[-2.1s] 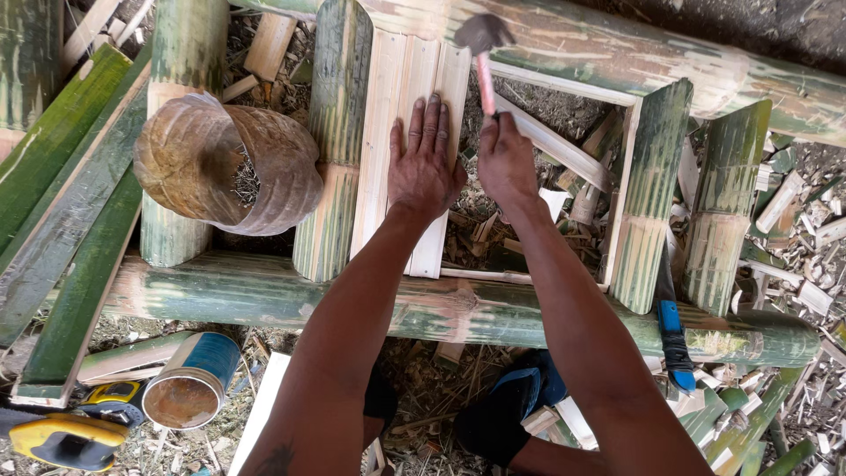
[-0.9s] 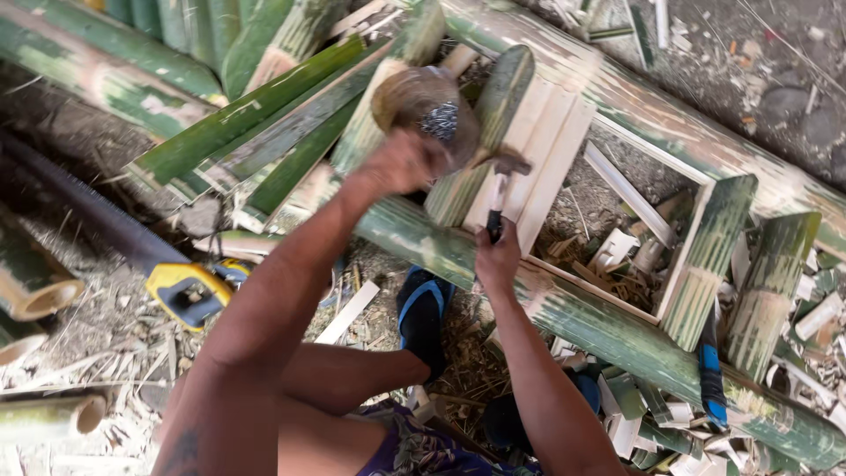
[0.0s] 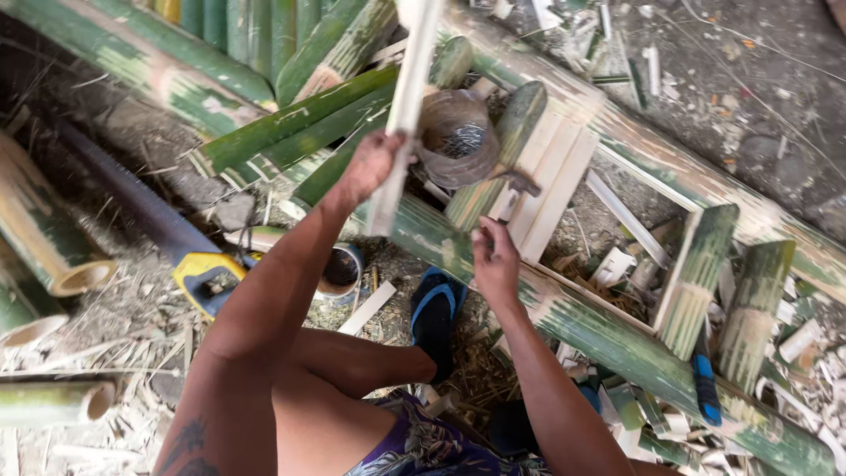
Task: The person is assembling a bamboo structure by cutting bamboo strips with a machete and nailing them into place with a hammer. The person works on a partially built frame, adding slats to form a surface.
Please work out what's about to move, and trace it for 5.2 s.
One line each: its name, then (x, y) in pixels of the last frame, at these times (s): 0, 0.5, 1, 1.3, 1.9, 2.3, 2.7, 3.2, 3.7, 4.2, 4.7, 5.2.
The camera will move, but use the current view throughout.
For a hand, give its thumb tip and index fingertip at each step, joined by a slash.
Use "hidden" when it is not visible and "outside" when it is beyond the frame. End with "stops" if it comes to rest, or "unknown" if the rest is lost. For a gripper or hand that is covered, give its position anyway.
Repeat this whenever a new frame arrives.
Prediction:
machete with blue handle: (702, 357) (702, 357) (702, 357) (702, 357) (702, 357) (702, 357) (702, 357) (702, 357) (711, 389) (727, 412) (706, 411) (757, 445)
bamboo slat, grey-green outside and pale inside: (407, 106) (562, 217) (564, 232) (563, 228) (557, 224) (561, 223) (568, 227) (603, 269) (585, 288) (632, 372) (646, 381) (683, 434)
left hand: (408, 135)/(412, 134) (548, 229)/(540, 218) (553, 238)/(540, 225) (550, 239)/(570, 213) (521, 263)/(554, 260) (522, 265)/(555, 261) (524, 271)/(559, 264) (572, 322)/(594, 292) (597, 347)/(602, 306) (669, 413)/(642, 368) (649, 410)/(647, 357) (644, 441)/(626, 419)
right hand: (477, 237)/(484, 218) (543, 260)/(548, 246) (550, 268)/(551, 262) (544, 263)/(550, 255) (546, 268)/(543, 268) (549, 269)/(541, 269) (552, 273)/(546, 270) (603, 321)/(597, 315) (694, 419)/(698, 415) (683, 451)/(702, 449) (670, 443)/(678, 448) (716, 452)/(732, 464)

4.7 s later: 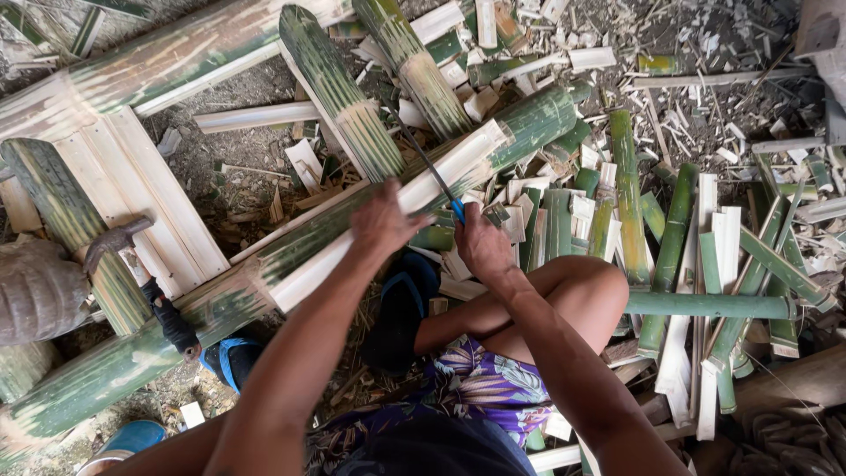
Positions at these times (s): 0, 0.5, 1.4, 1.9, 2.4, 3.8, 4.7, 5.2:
machete with blue handle: (439, 178) (480, 156) (478, 151) (485, 146) (473, 159) (458, 132) (447, 147) (447, 147)
bamboo slat, grey-green outside and pale inside: (391, 216) (452, 208) (453, 201) (460, 200) (455, 206) (398, 221) (210, 174) (198, 181)
left hand: (427, 222)/(388, 191) (447, 243)/(435, 239) (437, 255)/(432, 229) (435, 251)/(433, 233) (425, 256)/(422, 240) (395, 248)/(376, 216) (217, 262)/(212, 252) (156, 251)/(159, 237)
right hand: (457, 223)/(467, 216) (477, 190)/(493, 182) (481, 182)/(496, 173) (484, 189)/(501, 179) (478, 192)/(496, 184) (482, 227)/(491, 203) (237, 221)/(250, 219) (223, 222)/(232, 213)

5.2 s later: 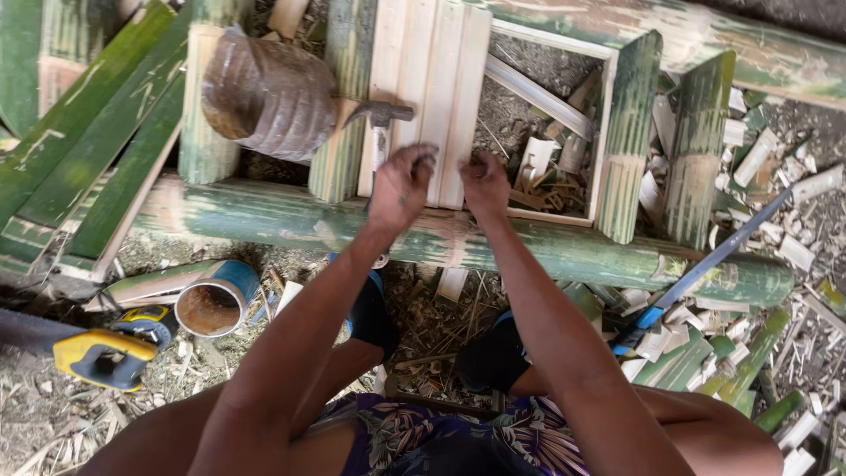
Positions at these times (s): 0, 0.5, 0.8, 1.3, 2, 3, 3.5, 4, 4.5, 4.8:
claw hammer with black grip: (379, 159) (375, 160) (373, 158) (463, 187) (480, 246) (478, 247) (468, 223) (392, 148) stops
left hand: (421, 155)/(432, 145) (271, 97)/(270, 93) (273, 96)/(265, 92) (335, 79)/(344, 73) (443, 198)/(446, 193) (433, 182)/(448, 167) (422, 171)/(438, 156) (266, 83)/(266, 76) (281, 111)/(282, 112) (282, 104)/(279, 106)
right hand: (459, 162)/(468, 158) (363, 178)/(385, 160) (362, 181)/(383, 163) (455, 211)/(460, 191) (481, 268)/(486, 249) (477, 264)/(490, 251) (467, 244)/(472, 237) (383, 166)/(388, 168) stops

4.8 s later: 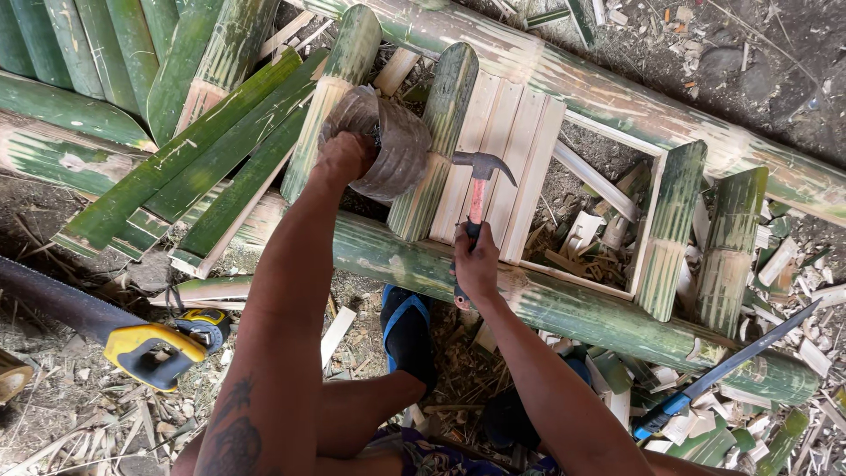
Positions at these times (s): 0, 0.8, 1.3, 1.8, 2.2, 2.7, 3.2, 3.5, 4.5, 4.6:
claw hammer with black grip: (475, 217) (492, 241) (572, 189) (578, 161) (568, 147) (574, 159) (561, 175) (513, 227) (469, 271) (469, 271)
bamboo slat, green outside and pale inside: (242, 192) (242, 192) (242, 192) (242, 192) (242, 192) (242, 192) (242, 192) (242, 192) (261, 215) (259, 217)
left hand: (360, 151)/(355, 152) (468, 150)/(471, 139) (538, 118)/(537, 115) (546, 121)/(537, 112) (536, 195)/(531, 151) (532, 197)/(531, 153) (531, 205)/(531, 162) (478, 256)/(469, 251) (245, 248)/(216, 231) (247, 257)/(213, 238)
right hand: (460, 232)/(460, 229) (483, 249)/(477, 251) (569, 201)/(570, 202) (576, 177)/(581, 176) (568, 169)/(569, 170) (570, 165)/(569, 162) (559, 184)/(559, 184) (505, 246)/(515, 238) (386, 297)/(382, 286) (382, 302)/(377, 290)

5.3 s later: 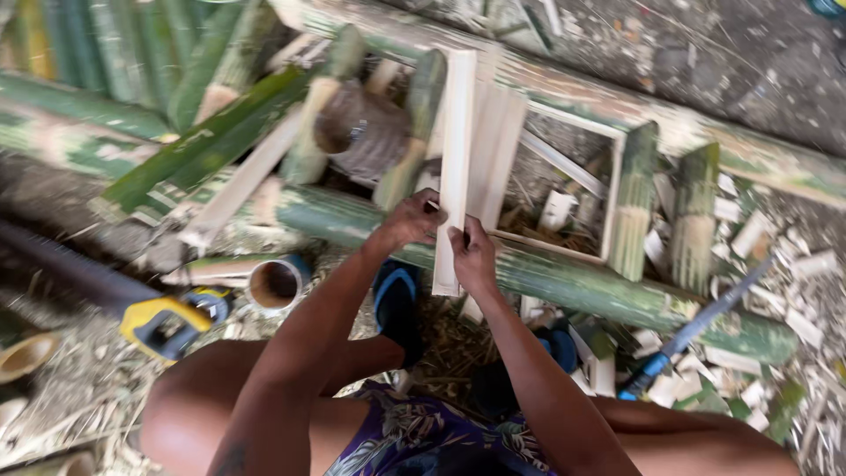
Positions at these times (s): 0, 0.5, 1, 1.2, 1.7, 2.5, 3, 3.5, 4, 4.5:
machete with blue handle: (694, 328) (694, 328) (694, 328) (694, 328) (694, 328) (694, 328) (694, 328) (730, 352) (687, 326) (717, 323)
bamboo slat, green outside and pale inside: (453, 172) (528, 199) (531, 188) (531, 188) (526, 185) (540, 187) (582, 258) (600, 299) (606, 308) (646, 341)
left hand: (446, 212)/(444, 208) (518, 218)/(509, 215) (515, 218)/(532, 200) (493, 235)/(530, 220) (489, 250)/(525, 233) (507, 255)/(538, 235) (598, 334)/(604, 292) (661, 339)/(621, 312) (667, 344)/(623, 320) (610, 347)/(601, 336)
right hand: (455, 234)/(458, 219) (517, 244)/(526, 235) (514, 235)/(521, 226) (515, 241)/(522, 239) (525, 241)/(519, 237) (536, 245)/(529, 244) (664, 327)/(661, 324) (690, 371)/(697, 375) (668, 377)/(684, 367) (685, 374)/(697, 376)

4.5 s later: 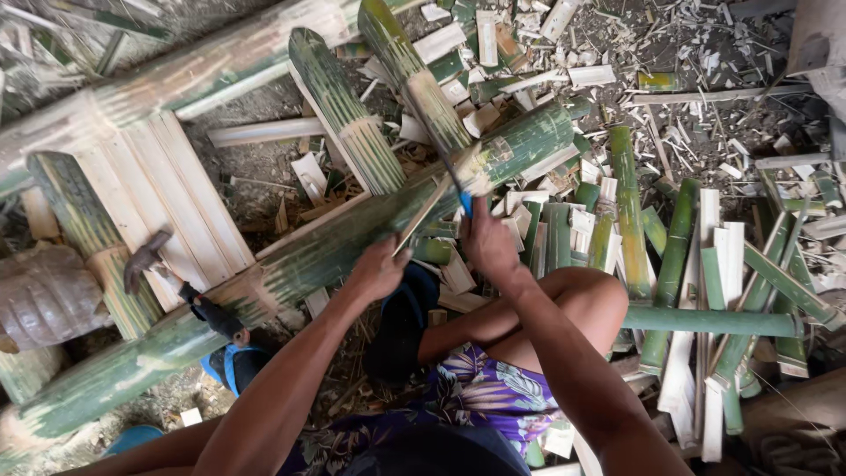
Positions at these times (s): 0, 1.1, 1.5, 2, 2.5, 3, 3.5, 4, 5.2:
claw hammer with black grip: (184, 288) (184, 288) (184, 288) (184, 288) (184, 288) (184, 288) (173, 288) (176, 287) (291, 262)
machete with blue handle: (447, 161) (483, 153) (484, 157) (473, 178) stops
bamboo slat, green outside and pale inside: (416, 225) (455, 214) (447, 233) (310, 215) (240, 175) (247, 172) (221, 178) stops
left hand: (407, 251)/(401, 246) (454, 252)/(450, 239) (463, 247)/(450, 230) (337, 239)/(344, 203) (233, 269)/(224, 260) (228, 268)/(225, 261) (18, 303)/(3, 298) (86, 289)/(98, 290) (264, 253)/(266, 249)
right hand: (466, 218)/(475, 210) (487, 199)/(502, 188) (486, 211)/(503, 199) (421, 224)/(416, 207) (268, 217)/(274, 214) (273, 215)/(282, 204) (200, 297)/(198, 265) (206, 285)/(207, 266) (324, 270)/(324, 262)

